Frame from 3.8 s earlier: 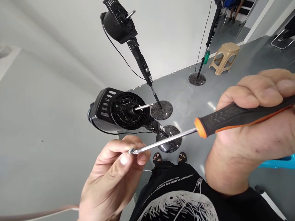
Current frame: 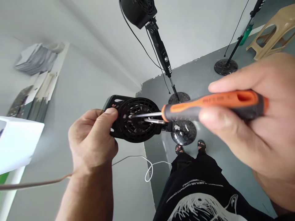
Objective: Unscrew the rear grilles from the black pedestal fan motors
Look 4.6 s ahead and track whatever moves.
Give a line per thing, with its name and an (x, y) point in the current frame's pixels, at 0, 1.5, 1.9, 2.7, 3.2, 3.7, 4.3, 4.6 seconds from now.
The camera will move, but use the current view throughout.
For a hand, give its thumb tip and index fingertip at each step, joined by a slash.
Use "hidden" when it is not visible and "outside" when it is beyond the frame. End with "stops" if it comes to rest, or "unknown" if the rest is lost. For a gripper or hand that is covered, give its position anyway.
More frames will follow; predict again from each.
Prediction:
orange and black screwdriver: hidden (190, 111) (186, 120) (185, 119) (184, 114) (185, 111) (188, 112) (187, 102)
small metal screw: hidden (114, 131) (102, 138) (102, 137) (103, 138) (113, 130) (120, 124) (116, 125)

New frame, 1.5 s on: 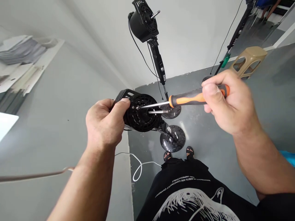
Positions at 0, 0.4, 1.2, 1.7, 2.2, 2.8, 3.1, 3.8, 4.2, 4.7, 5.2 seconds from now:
right hand: (199, 100)/(204, 92) (193, 108)/(201, 87) (196, 107)/(202, 79) (193, 104)/(206, 77) (195, 100)/(205, 76) (194, 104)/(206, 68) (197, 89)/(205, 80) (190, 103)/(199, 71) (193, 103)/(196, 73) (194, 103)/(196, 74) (190, 110)/(195, 75)

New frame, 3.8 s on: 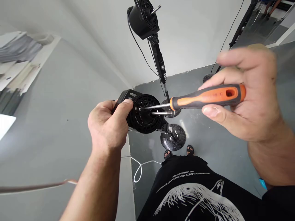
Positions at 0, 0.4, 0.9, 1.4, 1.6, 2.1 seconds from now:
right hand: (201, 106)/(211, 72) (203, 105)/(206, 74) (203, 105)/(206, 74) (198, 113)/(206, 76) (204, 97)/(212, 80) (194, 117)/(211, 69)

